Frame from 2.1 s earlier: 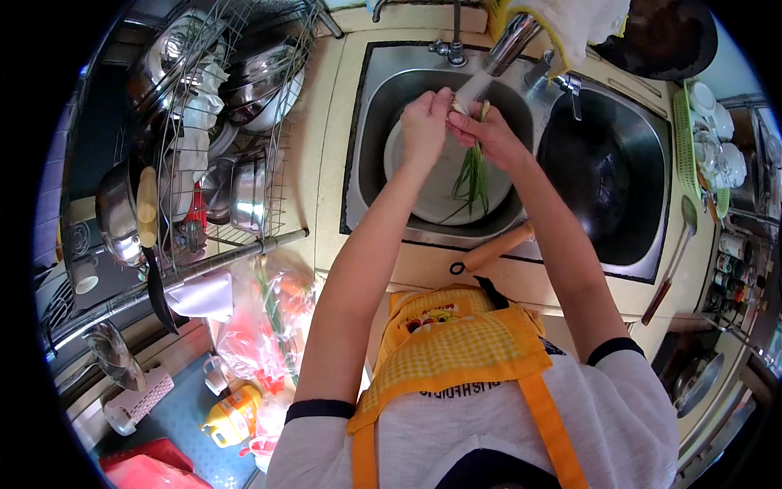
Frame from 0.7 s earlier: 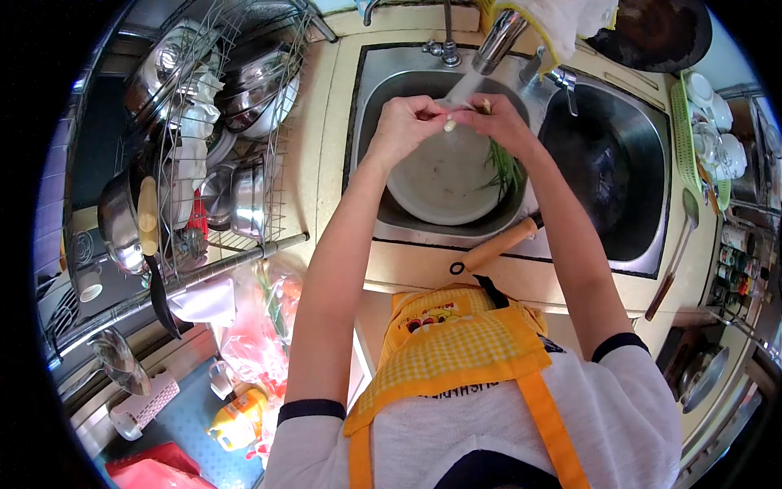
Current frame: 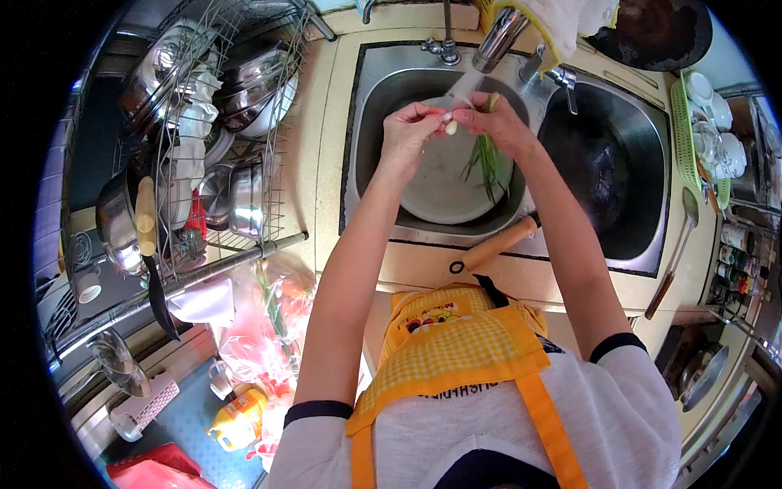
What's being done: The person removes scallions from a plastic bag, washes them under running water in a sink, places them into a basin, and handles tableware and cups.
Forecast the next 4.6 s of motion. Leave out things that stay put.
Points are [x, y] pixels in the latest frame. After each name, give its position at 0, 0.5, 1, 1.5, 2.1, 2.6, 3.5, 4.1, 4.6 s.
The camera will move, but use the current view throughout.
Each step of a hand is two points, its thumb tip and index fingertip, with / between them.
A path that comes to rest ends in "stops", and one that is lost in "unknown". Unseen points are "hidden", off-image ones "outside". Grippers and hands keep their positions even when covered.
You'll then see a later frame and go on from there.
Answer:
left hand: [440, 115]/[443, 113] [438, 123]/[439, 129] [446, 104]/[446, 104] [443, 117]/[443, 109] [423, 138]/[425, 127] [435, 102]/[433, 100] [438, 114]/[443, 105] [438, 124]/[437, 118] [426, 137]/[431, 129]
right hand: [455, 114]/[457, 116] [459, 105]/[456, 113] [453, 114]/[450, 122] [453, 114]/[453, 119] [455, 108]/[452, 119] [442, 117]/[438, 125] [454, 106]/[452, 114] [450, 116]/[451, 125] [460, 106]/[446, 104]

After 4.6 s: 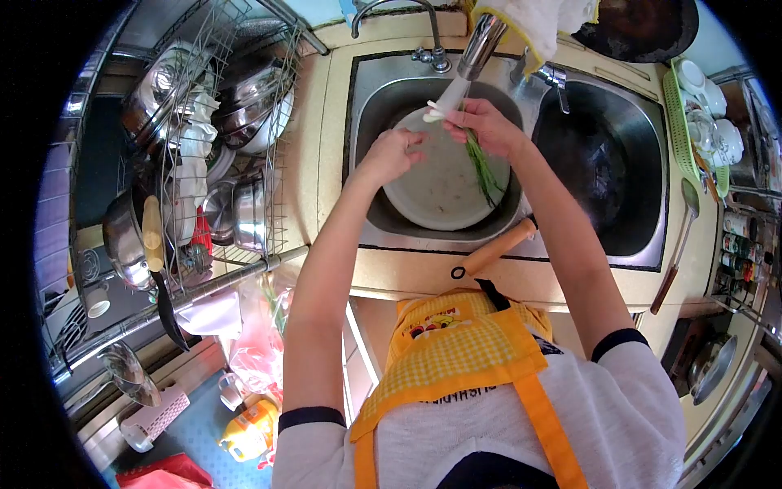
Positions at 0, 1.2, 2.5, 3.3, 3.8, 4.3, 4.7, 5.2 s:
bunch of scallions: [474, 149] [445, 132] [356, 81] [427, 132] [327, 67] [430, 155] stops
left hand: [421, 146]/[425, 137] [422, 86]/[421, 82] [308, 29]/[310, 20] [422, 89]/[418, 90] [199, 41]/[216, 39] [428, 91]/[433, 95] [435, 102]/[438, 107] [433, 102]/[436, 106]
right hand: [451, 113]/[437, 113] [431, 93]/[425, 93] [463, 124]/[458, 129] [433, 112]/[433, 125] [455, 139]/[459, 149] [437, 111]/[437, 119] [437, 106]/[433, 113] [435, 110]/[428, 113]

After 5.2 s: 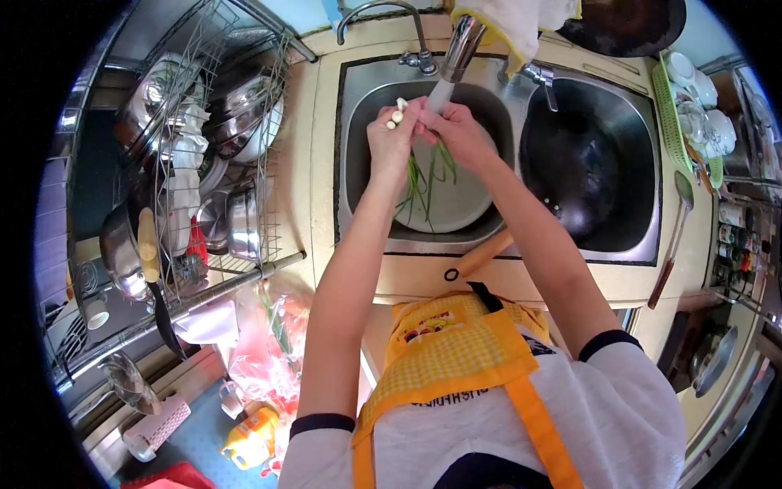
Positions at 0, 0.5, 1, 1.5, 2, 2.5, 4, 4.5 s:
bunch of scallions: [419, 159] [379, 119] [324, 83] [423, 147] [429, 139] [382, 86] [337, 104] [383, 116]
white plastic basin: [436, 172] [436, 172] [436, 172] [436, 172] [436, 172] [436, 172] [469, 185] [434, 158]
left hand: [418, 106]/[422, 109] [346, 62]/[357, 69] [209, 43]/[245, 35] [417, 99]/[425, 93] [411, 78]/[420, 81] [327, 18]/[344, 14] [246, 59]/[258, 47] [330, 57]/[344, 52]
right hand: [421, 114]/[415, 117] [425, 123]/[423, 131] [447, 141]/[444, 146] [425, 99]/[411, 85] [420, 120]/[411, 129] [438, 143]/[435, 152] [457, 136]/[443, 136] [470, 177]/[461, 169]

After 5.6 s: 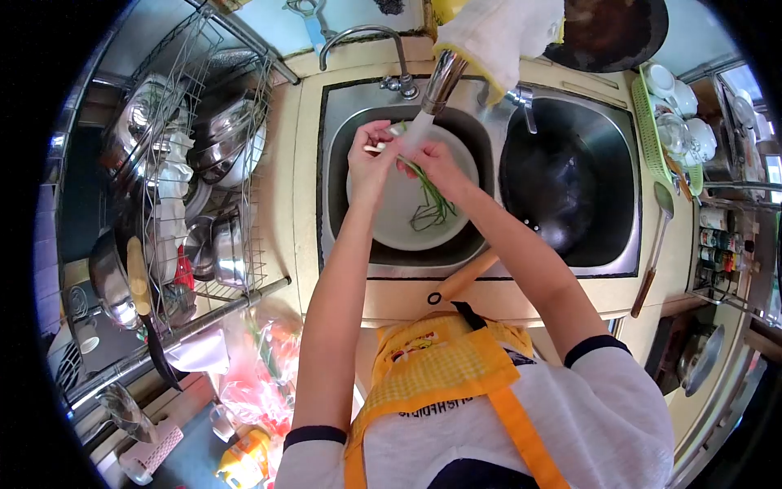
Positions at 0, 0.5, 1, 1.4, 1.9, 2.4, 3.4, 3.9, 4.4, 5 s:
bunch of scallions: [422, 181] [421, 182] [421, 181] [428, 175] [401, 163] [411, 161] [407, 175] [394, 182] [395, 182] [380, 206]
white plastic basin: [413, 187] [413, 187] [413, 187] [413, 187] [409, 185] [342, 170] [419, 200] stops
left hand: [400, 139]/[388, 125] [376, 137]/[385, 135] [383, 144]/[389, 145] [365, 132]/[373, 134] [372, 195]/[362, 188] [369, 173]/[367, 127] [394, 149]/[395, 138] [385, 158]/[391, 154] [381, 156]/[390, 155] [376, 165]/[384, 166]
right hand: [406, 149]/[398, 159] [402, 146]/[397, 147] [398, 149]/[394, 151] [396, 155]/[400, 159] [387, 130]/[379, 124] [395, 128]/[394, 118] [399, 142]/[397, 135] [392, 145]/[387, 142] [390, 140]/[384, 143] [431, 116]/[430, 121]

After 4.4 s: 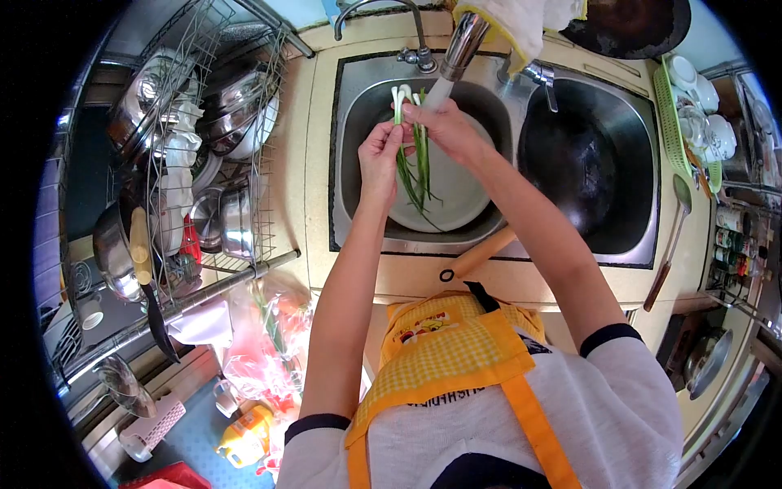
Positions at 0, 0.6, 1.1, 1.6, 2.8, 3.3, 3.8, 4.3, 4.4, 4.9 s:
bunch of scallions: [411, 153] [394, 178] [413, 165] [402, 174] [402, 178] [408, 178] [402, 178] [396, 179] [392, 180] [401, 174]
left hand: [397, 126]/[406, 125] [391, 135]/[399, 136] [407, 129]/[419, 133] [397, 135]/[408, 144] [405, 133]/[413, 139] [413, 134]/[420, 141] [414, 142]/[418, 149] [408, 147]/[410, 153] [402, 148]/[405, 154] [410, 135]/[416, 136]
right hand: [406, 109]/[400, 113] [449, 88]/[448, 94] [411, 107]/[412, 112] [429, 106]/[421, 104] [447, 105]/[450, 97] [429, 113]/[426, 118] [417, 125]/[433, 132] [417, 129]/[431, 136] [431, 122]/[437, 132] [435, 120]/[438, 119]

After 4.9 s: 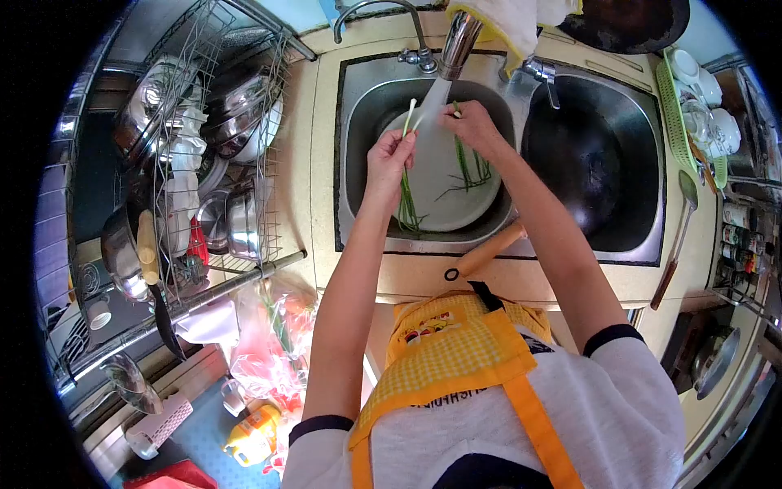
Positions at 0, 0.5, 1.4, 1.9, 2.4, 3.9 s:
bunch of scallions: [404, 174] [416, 178] [411, 174] [404, 175] [414, 169] [419, 166]
left hand: [412, 135]/[418, 136] [419, 141]/[421, 155] [407, 136]/[417, 133] [399, 136]/[407, 139] [411, 131]/[413, 123] [417, 125]/[413, 112]
right hand: [437, 119]/[441, 119] [451, 85]/[446, 90] [418, 107]/[419, 108] [435, 97]/[436, 111] [420, 118]/[417, 120] [423, 123]/[424, 120]

